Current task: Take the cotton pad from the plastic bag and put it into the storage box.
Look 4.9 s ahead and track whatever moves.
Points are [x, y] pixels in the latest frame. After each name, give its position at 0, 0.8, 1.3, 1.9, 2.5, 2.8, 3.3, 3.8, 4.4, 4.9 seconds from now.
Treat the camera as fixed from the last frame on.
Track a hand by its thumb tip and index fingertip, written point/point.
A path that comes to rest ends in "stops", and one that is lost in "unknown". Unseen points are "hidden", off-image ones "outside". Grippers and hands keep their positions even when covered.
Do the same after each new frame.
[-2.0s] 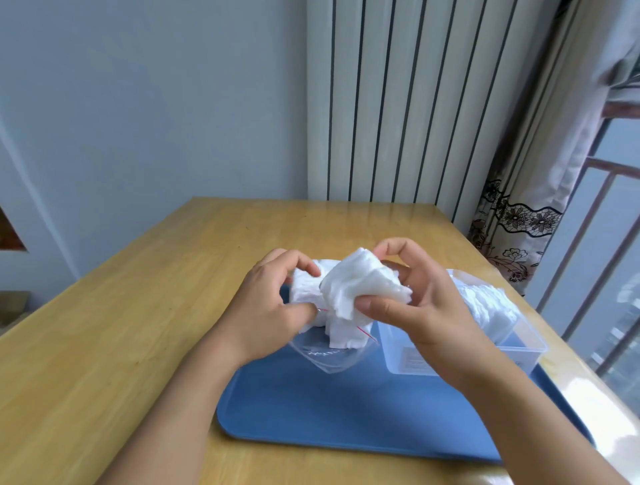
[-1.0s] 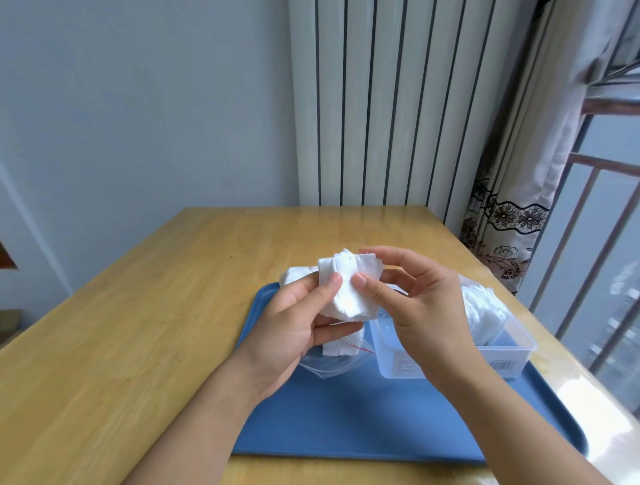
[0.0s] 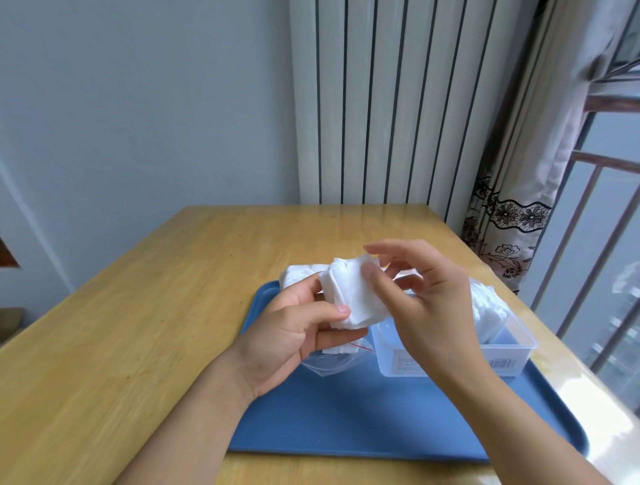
stack of white cotton pads: [356, 292] [344, 288] [353, 292] [361, 292] [354, 291] [364, 298] [359, 294] [431, 312] [442, 310] [432, 311]
left hand: [349, 307]/[367, 276] [336, 298]/[362, 282] [346, 308]/[363, 276] [346, 301]/[368, 274] [351, 302]/[363, 283] [372, 319]/[383, 287] [359, 320]/[344, 276] [365, 319]/[363, 284] [387, 342]/[387, 308] [312, 321]/[324, 276]
right hand: [367, 268]/[364, 256] [371, 277]/[363, 280] [352, 283]/[366, 287] [362, 274]/[371, 286] [341, 282]/[367, 249] [346, 279]/[352, 229] [343, 323]/[348, 257] [428, 297]/[464, 307] [419, 263]/[453, 273] [394, 263]/[409, 295]

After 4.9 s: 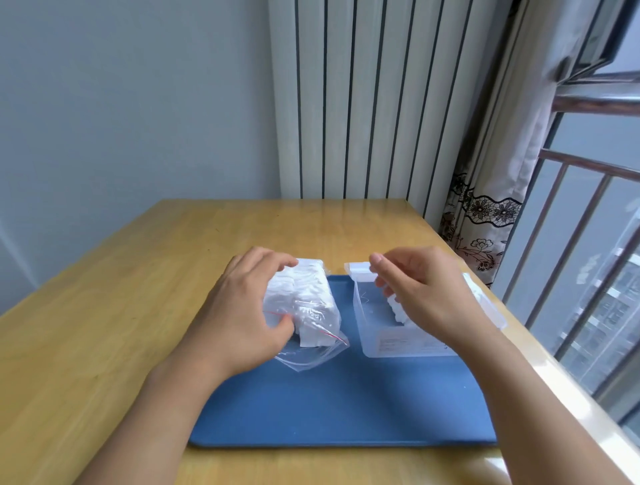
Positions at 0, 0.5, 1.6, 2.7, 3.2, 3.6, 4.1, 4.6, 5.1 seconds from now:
stack of white cotton pads: hidden hidden [320, 330] [369, 251] [354, 265] [348, 270] [352, 278] stops
left hand: [289, 315]/[300, 269] [299, 287]/[299, 291] [279, 319]/[276, 289] [375, 238]/[376, 243] [335, 247]/[357, 251] [328, 252]/[347, 254] [333, 258]/[345, 260] [334, 260]/[346, 257] [336, 260]/[350, 261]
right hand: [370, 256]/[385, 287] [337, 351]/[322, 303] [342, 362]/[323, 319] [364, 258]/[389, 219] [358, 264]/[374, 249] [353, 265]/[367, 261] [353, 275]/[358, 260] [358, 268]/[366, 270] [360, 274]/[365, 272]

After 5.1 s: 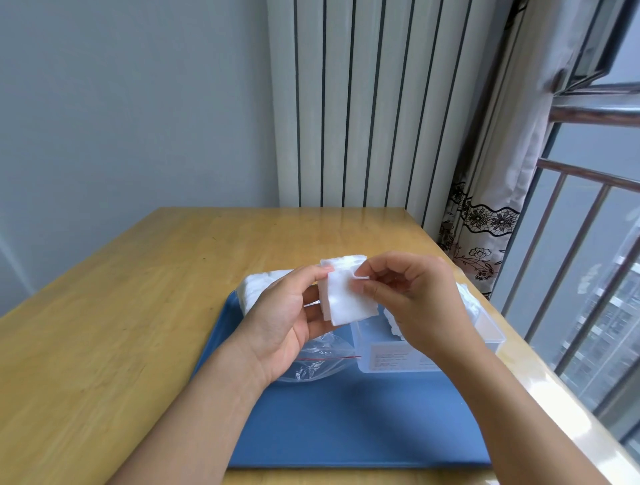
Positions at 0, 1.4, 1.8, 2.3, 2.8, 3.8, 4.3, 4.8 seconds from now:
stack of white cotton pads: [348, 290] [351, 290] [350, 289] [353, 285] [354, 286] [361, 293] [364, 285] [369, 278]
left hand: [330, 271]/[344, 272] [329, 264]/[349, 266] [326, 261]/[346, 266] [328, 262]/[349, 266] [341, 274]/[354, 264] [341, 288]/[357, 288] [351, 291]/[360, 276] [339, 295]/[355, 278]
right hand: [354, 286]/[358, 284] [355, 281]/[365, 278] [357, 279]/[366, 273] [358, 273]/[362, 270] [359, 277]/[357, 263] [373, 277]/[370, 281] [375, 270]/[373, 266] [386, 256]/[383, 250]

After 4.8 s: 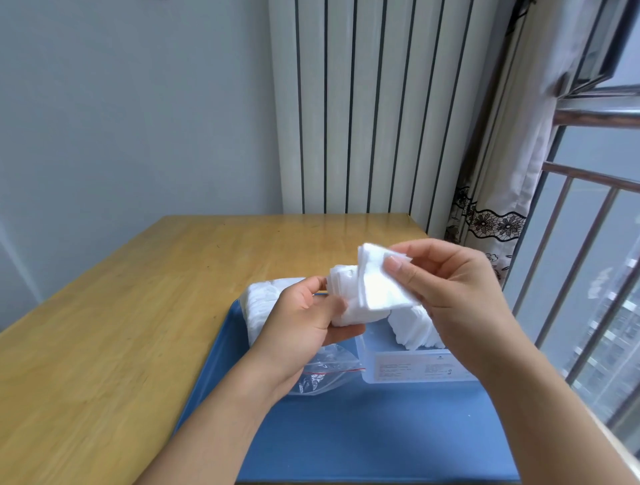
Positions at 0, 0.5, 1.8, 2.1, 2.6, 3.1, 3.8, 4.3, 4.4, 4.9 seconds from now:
stack of white cotton pads: [372, 287] [362, 295] [400, 279] [393, 315] [394, 321] [387, 318] [381, 321] stops
left hand: [342, 304]/[358, 287] [356, 287]/[366, 283] [376, 312]/[364, 285] [396, 362]/[380, 354] [398, 367]/[385, 365] [394, 372]/[377, 363] [268, 287]/[264, 291] [257, 290]/[262, 299] [257, 288]/[261, 300] [254, 284]/[257, 297]
right hand: [388, 265]/[385, 259] [368, 282]/[375, 249] [403, 270]/[420, 290] [397, 316]/[422, 320] [366, 307]/[417, 296] [373, 318]/[383, 347] [326, 373]/[329, 389] [297, 354]/[281, 305] [289, 352]/[272, 320] [282, 356]/[269, 332]

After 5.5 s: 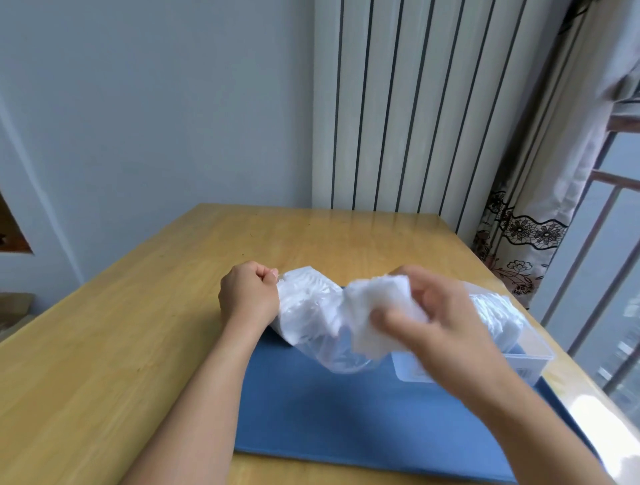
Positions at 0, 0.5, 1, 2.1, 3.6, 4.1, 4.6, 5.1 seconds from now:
stack of white cotton pads: [380, 315] [403, 277] [384, 270] [389, 274] [397, 288] [396, 287] [391, 283] [417, 299]
left hand: [269, 271]/[272, 284] [413, 273]/[386, 233] [378, 268]/[388, 260] [379, 259]/[400, 256] [395, 269]/[411, 272] [394, 276]/[410, 272] [376, 267]/[401, 269] [398, 281]/[423, 284]
right hand: [378, 317]/[379, 312] [411, 267]/[375, 259] [401, 268]/[423, 251] [397, 274]/[410, 278] [399, 282]/[402, 283] [400, 281]/[403, 282] [422, 277]/[436, 270] [406, 288]/[432, 234]

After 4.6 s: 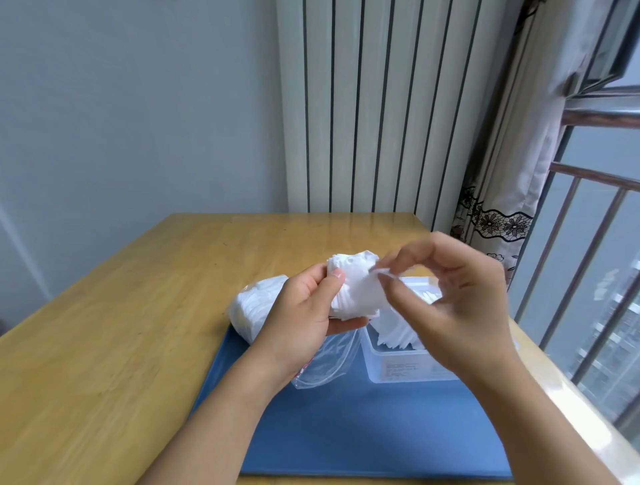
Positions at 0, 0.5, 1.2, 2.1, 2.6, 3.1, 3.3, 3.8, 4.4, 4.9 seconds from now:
stack of white cotton pads: [354, 286] [380, 301] [377, 303] [374, 293] [372, 289] [366, 283] [367, 280] [364, 279] [367, 278] [371, 282]
left hand: [340, 270]/[365, 271] [361, 283]/[388, 284] [363, 278]/[390, 286] [363, 286]/[380, 275] [361, 278]/[383, 273] [347, 272]/[370, 262] [350, 274]/[368, 262] [349, 277]/[355, 251] [352, 272]/[336, 265] [356, 280]/[357, 260]
right hand: [382, 279]/[393, 271] [366, 291]/[389, 235] [367, 299]/[389, 238] [370, 289]/[382, 267] [376, 283]/[389, 279] [372, 289]/[386, 269] [371, 285]/[390, 250] [371, 285]/[389, 264] [375, 280]/[393, 262] [372, 291]/[385, 275]

